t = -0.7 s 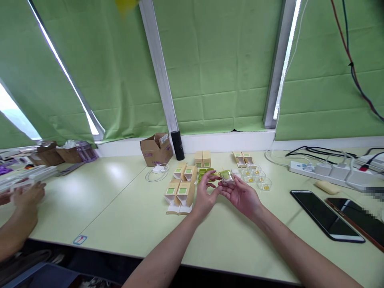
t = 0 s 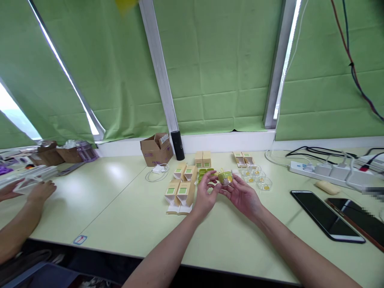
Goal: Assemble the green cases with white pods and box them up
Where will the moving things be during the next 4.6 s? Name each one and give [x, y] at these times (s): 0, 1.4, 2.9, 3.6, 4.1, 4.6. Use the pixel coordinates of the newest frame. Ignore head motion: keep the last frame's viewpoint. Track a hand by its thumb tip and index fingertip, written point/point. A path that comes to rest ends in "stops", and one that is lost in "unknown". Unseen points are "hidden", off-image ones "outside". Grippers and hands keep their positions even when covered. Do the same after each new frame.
green case with clear cover: [225, 178] [219, 183] [222, 196] stops
small beige carton with open white flap: [238, 158] [238, 158] [238, 158] [235, 155] [216, 148] [203, 165]
left hand: [221, 183]/[216, 173] [216, 188]/[218, 177] [225, 193]/[224, 186] [218, 184]/[219, 184] [206, 171]/[214, 169] [203, 170]/[208, 170]
right hand: [232, 180]/[230, 174] [225, 189]/[228, 179] [239, 168]/[240, 170] [238, 166]/[234, 162] [232, 185]/[222, 177] [224, 206]/[218, 204]

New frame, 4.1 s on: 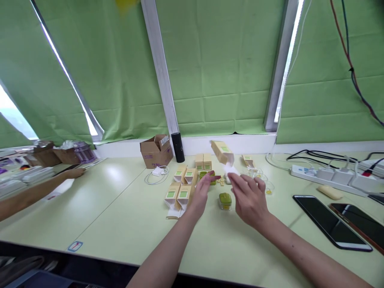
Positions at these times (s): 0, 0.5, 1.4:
small beige carton with open white flap: [222, 152] [207, 169] [227, 188]
left hand: [208, 175]/[216, 173] [205, 174]/[210, 173] [220, 195]/[227, 192]
right hand: [235, 189]/[225, 181] [227, 212]/[220, 209] [239, 192]/[235, 178]

